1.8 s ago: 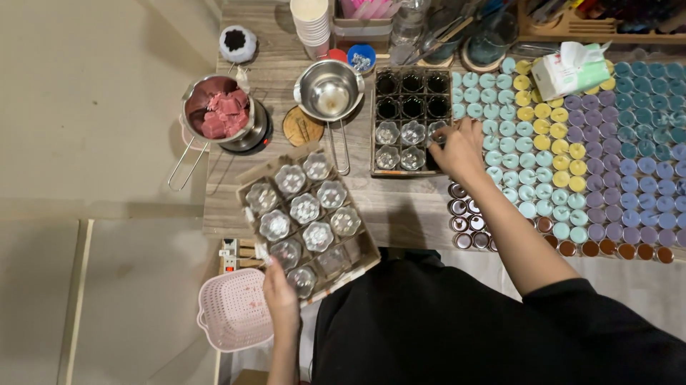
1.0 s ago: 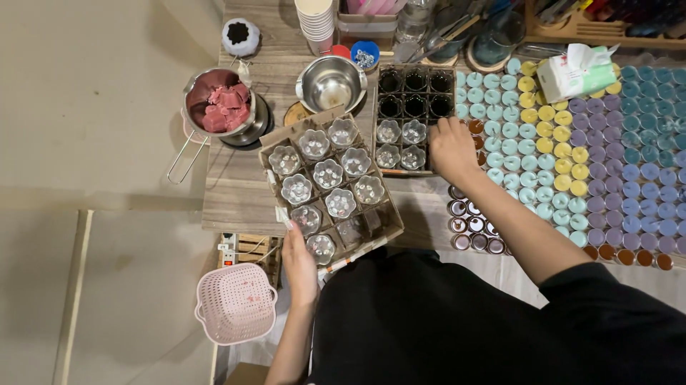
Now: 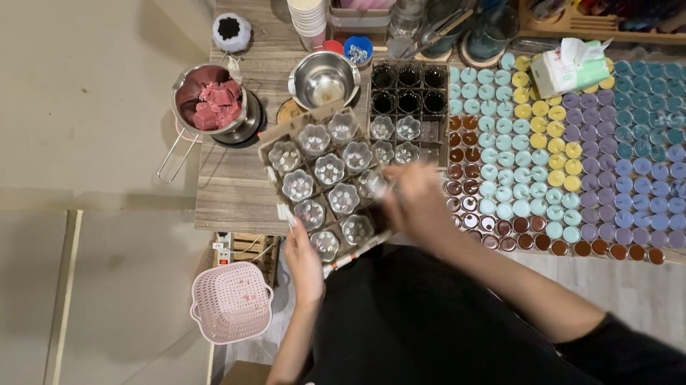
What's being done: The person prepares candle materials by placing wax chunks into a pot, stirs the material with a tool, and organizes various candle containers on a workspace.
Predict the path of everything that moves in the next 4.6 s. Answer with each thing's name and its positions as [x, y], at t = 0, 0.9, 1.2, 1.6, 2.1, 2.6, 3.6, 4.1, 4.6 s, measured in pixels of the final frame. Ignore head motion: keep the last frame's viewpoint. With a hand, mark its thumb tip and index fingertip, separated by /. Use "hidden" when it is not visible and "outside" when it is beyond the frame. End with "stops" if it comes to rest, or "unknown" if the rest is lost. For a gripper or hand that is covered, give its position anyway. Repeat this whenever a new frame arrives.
cardboard divider tray of clear glass cups: [331, 186] [321, 189] [318, 188] [314, 190] [312, 193] [276, 229] [275, 211] stops
cardboard divider tray with dark glass cups: [408, 115] [408, 115] [408, 115] [408, 115] [408, 115] [408, 115] [408, 115] [427, 114] [430, 138]
clear flower-shaped glass cup: [357, 229] [348, 231] [347, 229] [342, 231] [339, 234] [291, 274] [296, 248] stops
clear flower-shaped glass cup: [406, 154] [410, 149] [412, 146] [414, 145] [355, 219] [309, 253] [309, 227] stops
clear flower-shaped glass cup: [407, 128] [407, 128] [407, 128] [407, 128] [407, 128] [407, 128] [407, 128] [421, 128] [423, 152]
clear flower-shaped glass cup: [382, 153] [382, 153] [382, 153] [382, 153] [382, 153] [382, 153] [382, 153] [394, 152] [396, 177]
clear flower-shaped glass cup: [382, 127] [382, 127] [382, 127] [382, 127] [382, 127] [382, 127] [382, 127] [397, 125] [399, 151]
left hand: [295, 222]/[313, 227] [285, 227]/[307, 238] [284, 227]/[306, 239] [281, 229]/[303, 238] [279, 233]/[298, 239] [262, 267]/[279, 267] [382, 192]/[363, 167] [378, 120]/[374, 122] [376, 148]/[371, 151]
right hand: [386, 193]/[388, 175] [404, 155]/[410, 140] [406, 152]/[413, 151] [411, 147]/[417, 150] [365, 224]/[367, 208] [442, 158]/[445, 160] [439, 135]/[447, 142] [449, 137]/[453, 148] [452, 160]/[456, 171]

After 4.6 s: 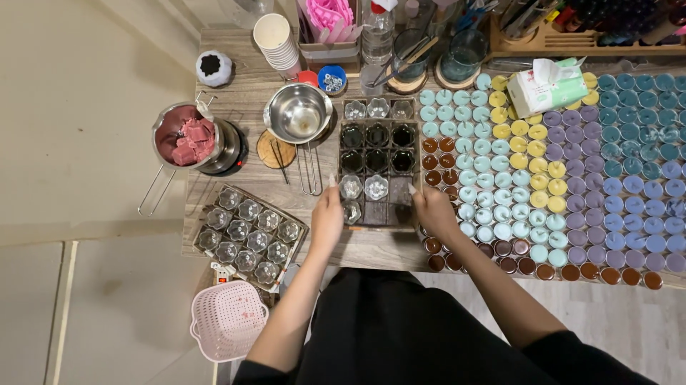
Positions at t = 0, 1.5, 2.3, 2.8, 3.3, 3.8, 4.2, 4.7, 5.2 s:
cardboard divider tray with dark glass cups: [377, 174] [354, 266] [345, 271] [347, 272] [350, 272] [352, 269] [343, 271] stops
clear flower-shaped glass cup: [376, 187] [356, 271] [354, 271] [358, 268] [357, 267] [353, 193] stops
clear flower-shaped glass cup: [350, 212] [328, 291] [327, 291] [331, 294] [332, 294] [333, 292] [323, 295] [319, 243] [367, 202]
clear flower-shaped glass cup: [350, 187] [330, 270] [323, 281] [323, 281] [323, 281] [323, 281] [320, 278] [358, 245] [393, 214]
left hand: [332, 184]/[333, 184] [312, 271]/[324, 270] [330, 307]/[313, 278] [337, 307]/[318, 281] [337, 311]/[318, 292] [338, 307]/[321, 292] [328, 308]/[311, 292] [324, 258]/[306, 238] [368, 216]/[357, 195]
right hand: [413, 190]/[419, 200] [391, 283]/[394, 286] [366, 276]/[379, 265] [362, 267]/[368, 266] [364, 261]/[367, 262] [357, 197]/[364, 195] [330, 267]/[341, 263] [335, 264]/[346, 267] [406, 215]/[410, 215]

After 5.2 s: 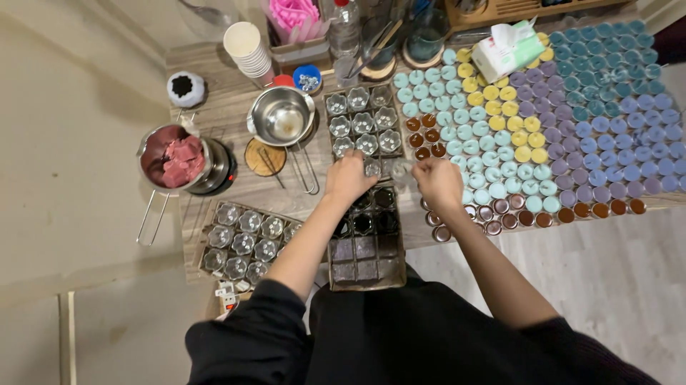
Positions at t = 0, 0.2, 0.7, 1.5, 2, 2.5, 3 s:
cardboard divider tray with dark glass cups: [364, 235] [364, 235] [364, 235] [370, 230] [368, 228] [377, 237] [517, 240]
clear flower-shaped glass cup: [371, 168] [377, 154] stops
clear flower-shaped glass cup: [401, 171] [394, 160] [401, 148] stops
left hand: [377, 179]/[361, 161] [365, 171]/[349, 148] [324, 260]/[315, 247] [323, 240]/[347, 250] [335, 250]/[339, 253] [344, 267]/[343, 267] [474, 307]/[459, 274]
right hand: [413, 169]/[416, 169] [404, 153]/[409, 159] [401, 164]/[414, 149] [412, 231]/[395, 227] [410, 232]/[400, 243] [424, 243]/[416, 260] [573, 255]/[541, 267]

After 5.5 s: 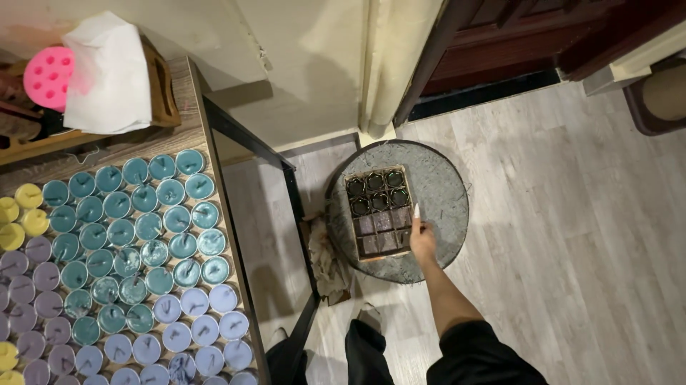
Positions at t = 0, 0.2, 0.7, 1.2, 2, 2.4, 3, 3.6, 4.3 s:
left hand: [283, 368]/[281, 355] [285, 378]/[284, 363] outside outside outside outside outside outside outside
right hand: [416, 215]/[420, 224] [435, 228]/[436, 232] outside outside outside outside outside outside outside

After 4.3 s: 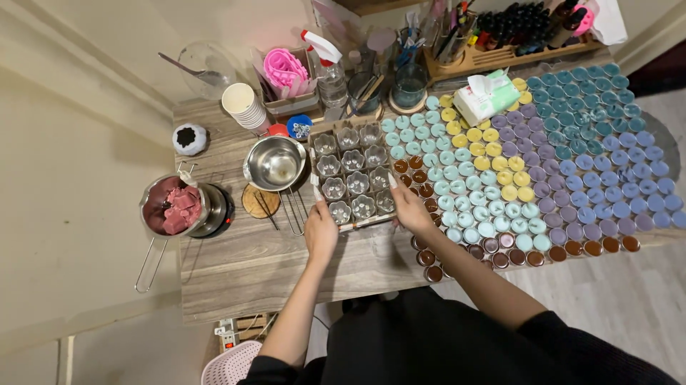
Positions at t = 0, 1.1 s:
left hand: [318, 198]/[325, 206] [295, 270]/[272, 258]
right hand: [394, 187]/[391, 177] [390, 229]/[394, 218]

